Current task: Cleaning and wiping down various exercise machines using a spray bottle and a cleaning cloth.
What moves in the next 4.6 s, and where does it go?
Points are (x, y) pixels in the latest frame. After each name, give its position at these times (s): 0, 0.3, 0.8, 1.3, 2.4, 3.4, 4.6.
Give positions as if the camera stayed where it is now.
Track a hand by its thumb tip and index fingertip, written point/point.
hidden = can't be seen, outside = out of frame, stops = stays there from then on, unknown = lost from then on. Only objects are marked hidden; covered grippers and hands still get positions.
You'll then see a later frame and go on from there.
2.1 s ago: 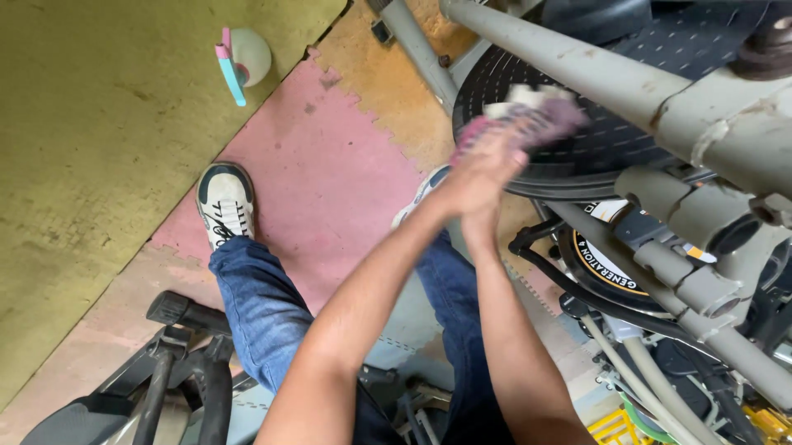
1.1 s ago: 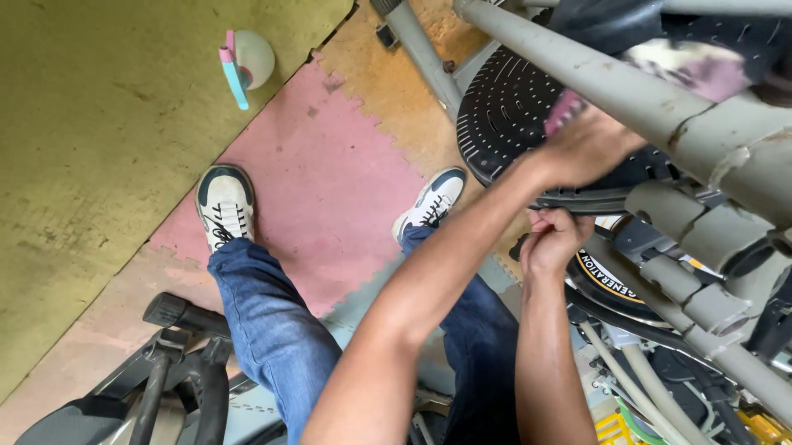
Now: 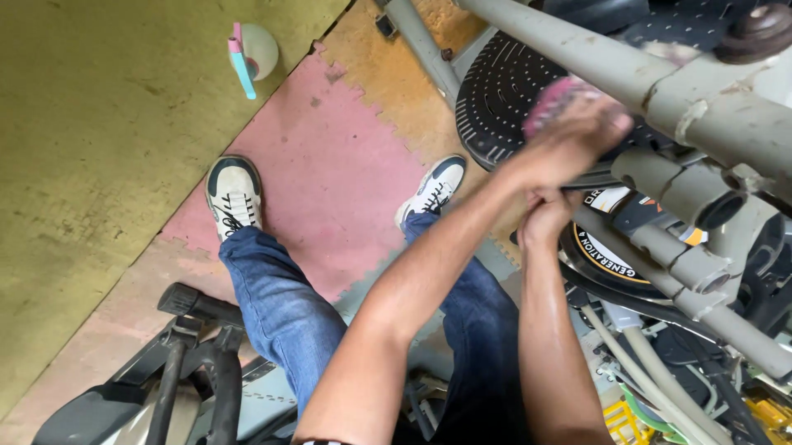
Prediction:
pink patterned cleaning cloth: (569, 99) (515, 115) (601, 102) (571, 75) (480, 108) (536, 83) (495, 90)
black studded rotating disc: (569, 80) (596, 106) (578, 77) (607, 90) (586, 105) (605, 97) (637, 67)
left hand: (623, 121)/(621, 98) (515, 144)/(514, 115) (640, 138)/(665, 124) (630, 94)/(628, 93) (496, 125)/(491, 114) (582, 96)/(583, 77) (506, 109)/(508, 103)
right hand: (539, 188)/(555, 167) (485, 170)/(488, 154) (546, 180)/(583, 162) (540, 187)/(584, 163) (476, 177)/(488, 161) (489, 178)/(504, 169) (508, 197)/(554, 175)

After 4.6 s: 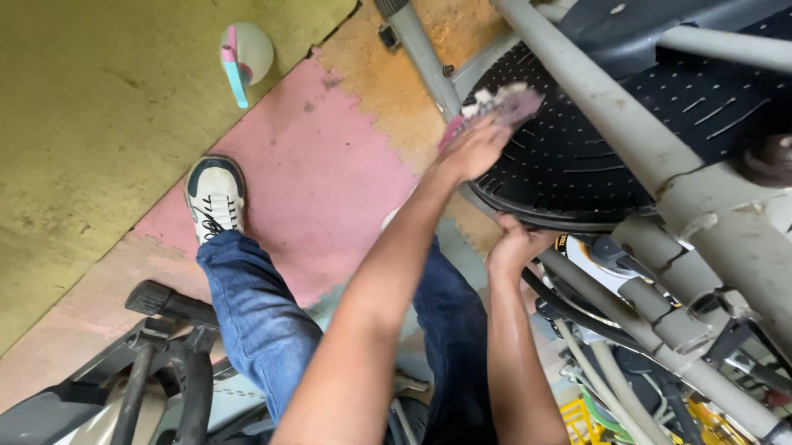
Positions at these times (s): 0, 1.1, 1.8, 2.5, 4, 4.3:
pink patterned cleaning cloth: (495, 109) (476, 134) (501, 130) (496, 120) (501, 109) (589, 150)
black studded rotating disc: (637, 105) (598, 131) (602, 132) (598, 128) (601, 138) (585, 118)
left hand: (505, 130)/(506, 123) (495, 159)/(499, 139) (506, 161)/(509, 138) (508, 147)/(509, 123) (540, 118)/(533, 110) (617, 188)/(636, 166)
right hand: (501, 219)/(547, 201) (472, 197)/(474, 186) (520, 219)/(556, 197) (531, 223)/(560, 200) (528, 219)/(577, 201) (551, 230)/(594, 208)

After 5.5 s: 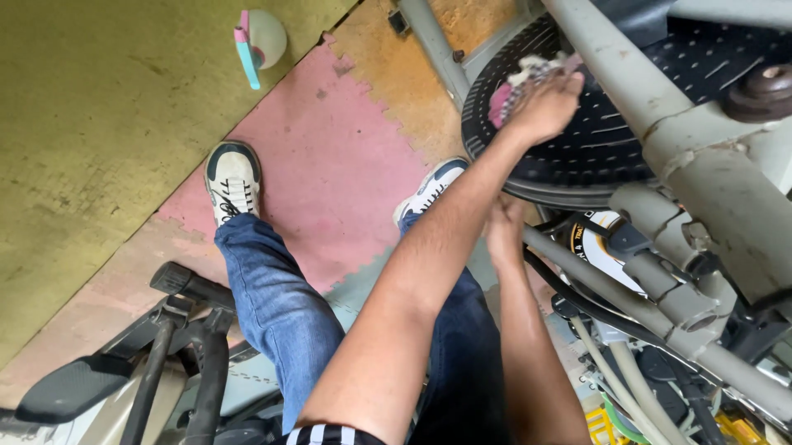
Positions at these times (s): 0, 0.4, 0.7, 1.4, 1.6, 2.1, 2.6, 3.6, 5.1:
pink patterned cleaning cloth: (526, 84) (666, 65) (498, 106) (496, 119) (493, 144) (287, 167) (250, 136) (461, 323) (538, 359)
spray bottle with pink and blue trigger: (260, 42) (260, 42) (260, 42) (260, 42) (260, 42) (260, 42) (253, 26) (428, 250) (466, 255)
black studded rotating disc: (600, 105) (594, 93) (602, 105) (614, 104) (569, 100) stops
left hand: (579, 72)/(576, 57) (640, 112)/(659, 92) (517, 120)/(521, 101) (504, 143)/(498, 128) (478, 171)/(489, 166) (259, 159)/(273, 149) (162, 140)/(155, 118) (440, 284)/(477, 235) (504, 281)/(509, 239)
right hand: (482, 195)/(482, 184) (531, 206)/(581, 186) (527, 204)/(567, 185) (521, 190)/(535, 175) (514, 187)/(521, 171) (301, 146)/(302, 116) (250, 92)/(220, 37) (479, 313)/(476, 308) (562, 343)/(563, 340)

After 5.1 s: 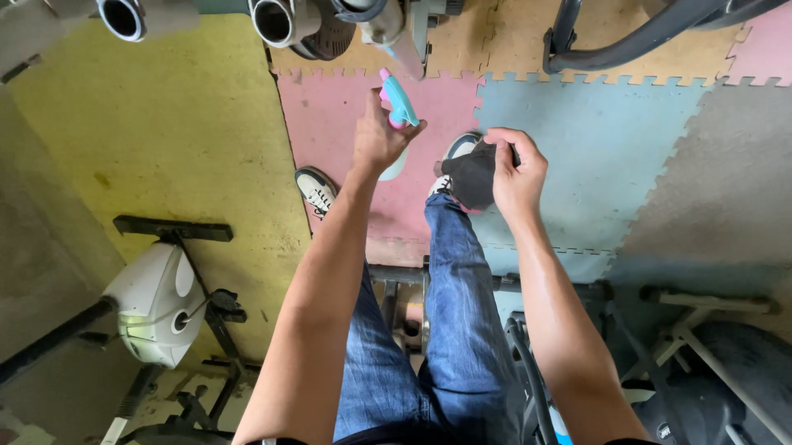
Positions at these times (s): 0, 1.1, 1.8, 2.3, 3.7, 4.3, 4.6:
pink patterned cleaning cloth: (474, 176) (502, 187) (488, 129) (427, 104) (406, 57) (371, 111) (340, 103)
spray bottle with pink and blue trigger: (395, 130) (500, 122) (491, 124) (482, 127) stops
left hand: (424, 125)/(383, 88) (459, 185)/(454, 143) (454, 118)/(471, 109) (422, 122)/(412, 97) (398, 68)/(379, 58) (280, 26)/outside (292, 69)/(265, 36)
right hand: (503, 139)/(494, 135) (506, 139)/(510, 138) (514, 141)/(518, 116) (428, 118)/(451, 44) (384, 44)/(389, 44) (361, 116)/(392, 88) (343, 102)/(356, 74)

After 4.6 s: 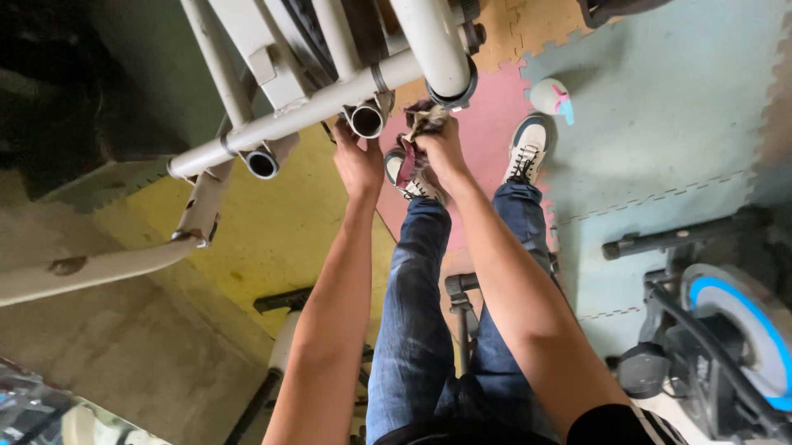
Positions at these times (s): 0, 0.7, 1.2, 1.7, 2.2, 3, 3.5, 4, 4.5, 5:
pink patterned cleaning cloth: (416, 138) (357, 135) (356, 136) (355, 136) (351, 125) (273, 12) (274, 20) (279, 17) (285, 14) (279, 26)
black studded rotating disc: (303, 35) (276, 36) (247, 1) outside outside outside outside outside outside outside
left hand: (371, 129)/(343, 113) (341, 111)/(293, 93) (346, 126)/(346, 124) (337, 121)/(346, 119) (325, 122)/(316, 106) (329, 136)/(311, 121) (332, 139)/(317, 122) (350, 139)/(343, 131) (310, 147)/(304, 131) (319, 136)/(321, 126)
right hand: (418, 137)/(421, 108) (352, 100)/(338, 107) (357, 90)/(349, 87) (358, 104)/(350, 89) (354, 99)/(345, 102) (332, 102)/(336, 87) (355, 100)/(356, 94) (366, 95)/(364, 99) (321, 122)/(318, 109) (326, 117)/(324, 104)

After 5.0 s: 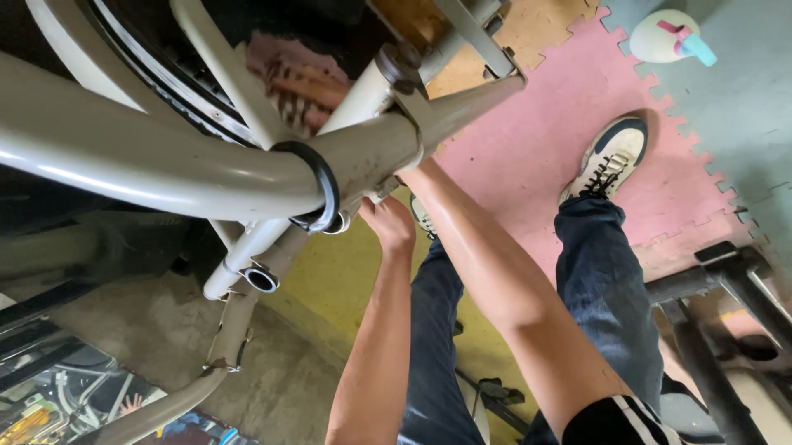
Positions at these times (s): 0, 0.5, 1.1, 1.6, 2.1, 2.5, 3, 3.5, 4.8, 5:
pink patterned cleaning cloth: (295, 80) (311, 89) (321, 72) (316, 69) (311, 65) (306, 62) (308, 90) (354, 104) hidden hidden
black studded rotating disc: (254, 37) (264, 40) (279, 28) (291, 24) (297, 31) (282, 17) (263, 30) (276, 57) stops
left hand: (371, 177)/(373, 165) (381, 174)/(378, 158) (355, 153)/(359, 148) (368, 153)/(374, 148) (443, 174)/(383, 154) (372, 178)/(364, 163) (365, 187)/(359, 174) (380, 200)/(378, 198) (376, 185)/(356, 178) (415, 176)/(392, 161)
right hand: (370, 155)/(367, 141) (397, 151)/(395, 145) (369, 137)/(365, 133) (366, 133)/(363, 120) (416, 112)/(413, 107) (368, 153)/(366, 157) (379, 166)/(385, 168) (387, 186)/(384, 157) (397, 125)/(399, 127) (405, 122)/(410, 131)

